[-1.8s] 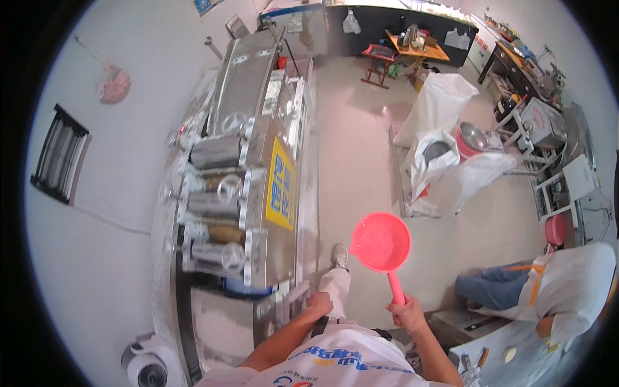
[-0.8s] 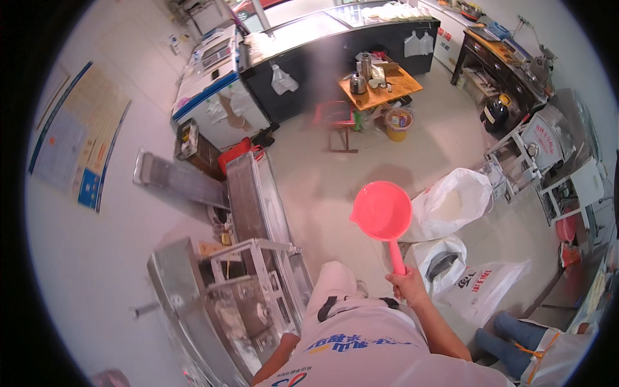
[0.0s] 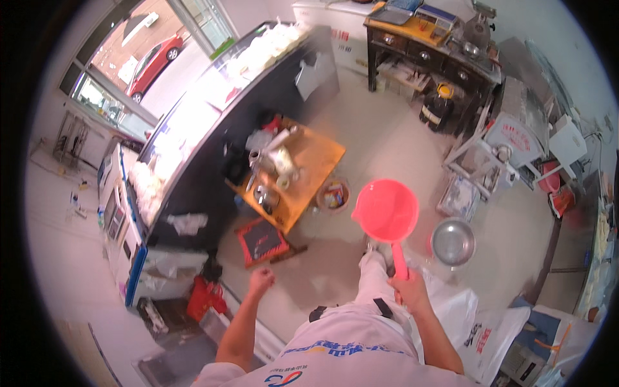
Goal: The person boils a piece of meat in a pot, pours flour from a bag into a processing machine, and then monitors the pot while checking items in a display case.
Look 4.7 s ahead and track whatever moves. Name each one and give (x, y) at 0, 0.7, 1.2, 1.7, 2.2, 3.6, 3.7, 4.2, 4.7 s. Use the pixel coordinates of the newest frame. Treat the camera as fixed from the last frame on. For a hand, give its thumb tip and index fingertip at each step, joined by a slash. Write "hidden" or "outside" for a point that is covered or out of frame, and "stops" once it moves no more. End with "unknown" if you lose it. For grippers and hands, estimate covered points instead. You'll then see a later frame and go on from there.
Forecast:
pink plastic water ladle: (388, 213) (402, 48) outside outside outside outside stops
left hand: (273, 273)/(273, 277) (326, 181)/(326, 184) (336, 73)/(337, 76) (351, 35)/(351, 38) (338, 32)/(338, 35) (333, 35)/(333, 38) (333, 35)/(333, 38) (332, 34)/(332, 37) (330, 13)/(329, 16)
right hand: (389, 283)/(397, 283) (414, 74)/(419, 77) (395, 3)/(398, 5) outside outside outside outside outside outside

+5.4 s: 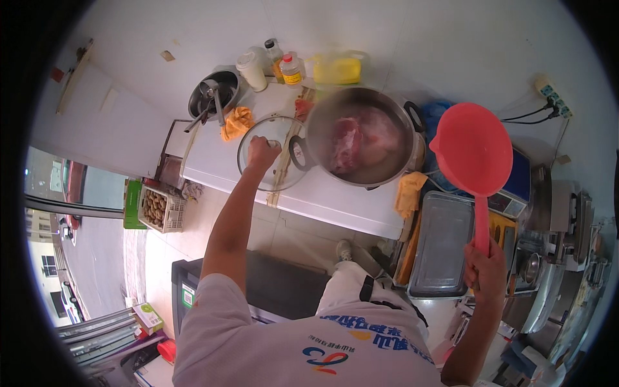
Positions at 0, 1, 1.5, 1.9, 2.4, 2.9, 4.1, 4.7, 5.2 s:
pink plastic water ladle: (474, 153) (501, 222) (506, 251) (510, 252) (513, 272) (512, 317) outside outside outside
glass pot lid with steel knob: (273, 153) (337, 165) (364, 135) (357, 135) (379, 144) (379, 144) hidden hidden hidden
left hand: (277, 148)/(268, 147) (333, 162)/(320, 148) (367, 128)/(355, 126) (363, 126)/(352, 118) (402, 271)/(400, 268) (438, 299)/(436, 297) (443, 323)/(442, 320) (464, 386)/(464, 385) outside
right hand: (469, 248)/(472, 246) (476, 292)/(478, 294) (473, 316)/(475, 318) (481, 317)/(482, 319) (483, 327)/(484, 329) (473, 354)/(470, 357) outside outside outside

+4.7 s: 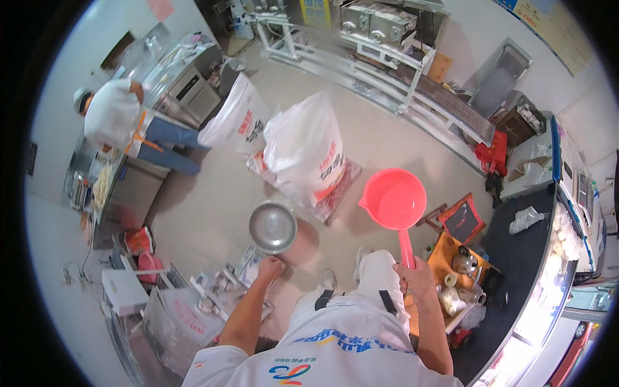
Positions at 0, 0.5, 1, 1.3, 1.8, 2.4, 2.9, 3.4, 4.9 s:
pink plastic water ladle: (396, 201) (400, 82) (339, 28) (293, 14) (250, 5) outside outside (254, 11) (263, 13)
ridged metal lid with blue knob: hidden hidden hidden hidden hidden (264, 18) (264, 18) (264, 18) (237, 19)
left hand: (282, 264)/(282, 266) (341, 173)/(338, 178) (333, 99)/(333, 103) (305, 73)/(305, 78) (272, 76)/(273, 79) (228, 39)/(229, 41) (227, 18)/(228, 19) (255, 23)/(255, 24) (238, 21)/(239, 22)
right hand: (397, 267)/(403, 268) (418, 118)/(424, 122) (360, 42)/(363, 43) (313, 20)/(315, 20) (263, 7)/(265, 8) (243, 2)/(245, 2) (243, 2)/(245, 3) (243, 10)/(245, 11) (256, 15)/(255, 18)

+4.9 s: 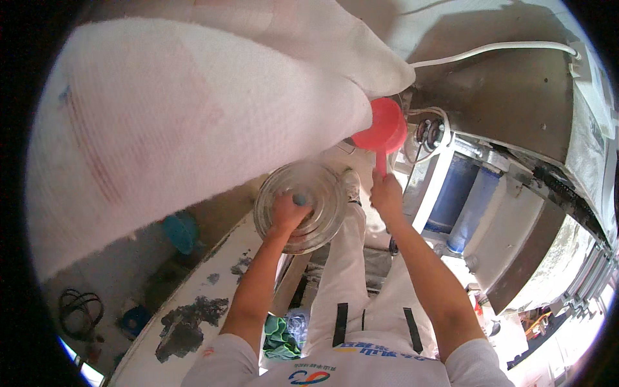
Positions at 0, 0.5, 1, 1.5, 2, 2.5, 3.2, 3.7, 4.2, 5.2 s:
pink plastic water ladle: (381, 128) (382, 115) (380, 117) (401, 204) (394, 248) (392, 259) (461, 308) (496, 324) (520, 334) (542, 335)
ridged metal lid with blue knob: (301, 206) (309, 202) (319, 190) (367, 135) (368, 113) (363, 108) hidden hidden hidden hidden
left hand: (308, 205)/(300, 192) (306, 197)/(301, 192) (317, 172)/(320, 168) (363, 133)/(353, 124) (377, 115)/(363, 98) (368, 125)/(360, 112) (343, 255)/(336, 251) (463, 264)/(462, 256) (513, 285)/(513, 278) (555, 284)/(555, 282)
right hand: (375, 171)/(378, 183) (368, 163)/(378, 155) (372, 177)/(380, 174) (403, 290)/(413, 278) (408, 319)/(414, 303) (408, 331)/(414, 319) (440, 348)/(436, 343) (471, 338)/(469, 336) (507, 339)/(505, 339) (541, 332)/(539, 332)

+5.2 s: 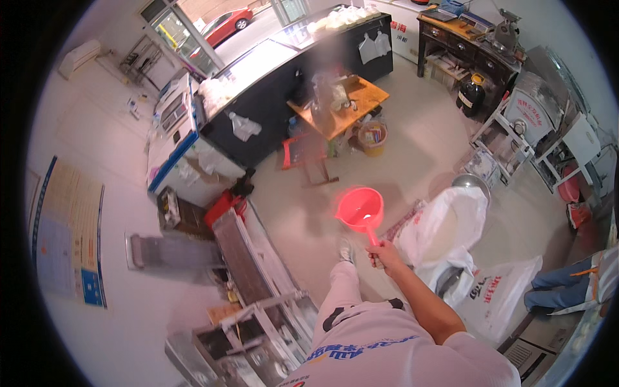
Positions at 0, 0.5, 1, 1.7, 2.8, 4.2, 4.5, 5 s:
pink plastic water ladle: (361, 210) (428, 167) (462, 199) (469, 187) hidden hidden hidden (469, 99)
left hand: (326, 341)/(325, 341) (275, 203)/(276, 206) (332, 199)/(330, 203) (383, 137)/(382, 141) (405, 31)/(405, 33) outside outside outside
right hand: (368, 249)/(372, 250) (418, 182)/(419, 187) (449, 210)/(450, 215) (451, 189)/(458, 193) (436, 20)/(438, 21) outside/(429, 0) stops

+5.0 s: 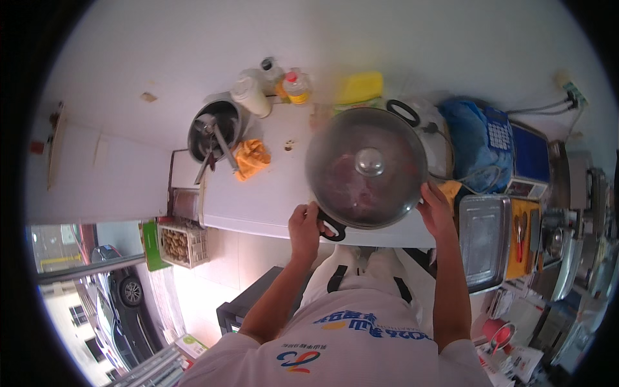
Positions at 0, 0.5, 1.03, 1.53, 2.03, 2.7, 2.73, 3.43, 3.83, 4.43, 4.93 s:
gray power cord: (466, 178) (466, 178) (453, 178) (448, 172) (461, 173) (465, 173) (465, 173) (457, 171) (452, 174) stops
left hand: (313, 203)/(320, 214) (307, 217)/(317, 225) (370, 264)/(368, 266) (393, 260)/(390, 262) (327, 268)/(328, 270) (293, 212)/(301, 211) (290, 213)/(298, 211) (296, 212)/(299, 208) (297, 215)/(300, 211) (288, 217)/(278, 213) (285, 238)/(277, 232)
right hand: (426, 184)/(418, 174) (419, 164)/(411, 160) (417, 163)/(422, 156) (413, 158)/(415, 155) (435, 182)/(436, 175) (442, 199)/(433, 186) (442, 200)/(434, 186) (435, 210)/(432, 198) (423, 202)/(423, 191) (406, 194)/(408, 189) (404, 193)/(405, 191)

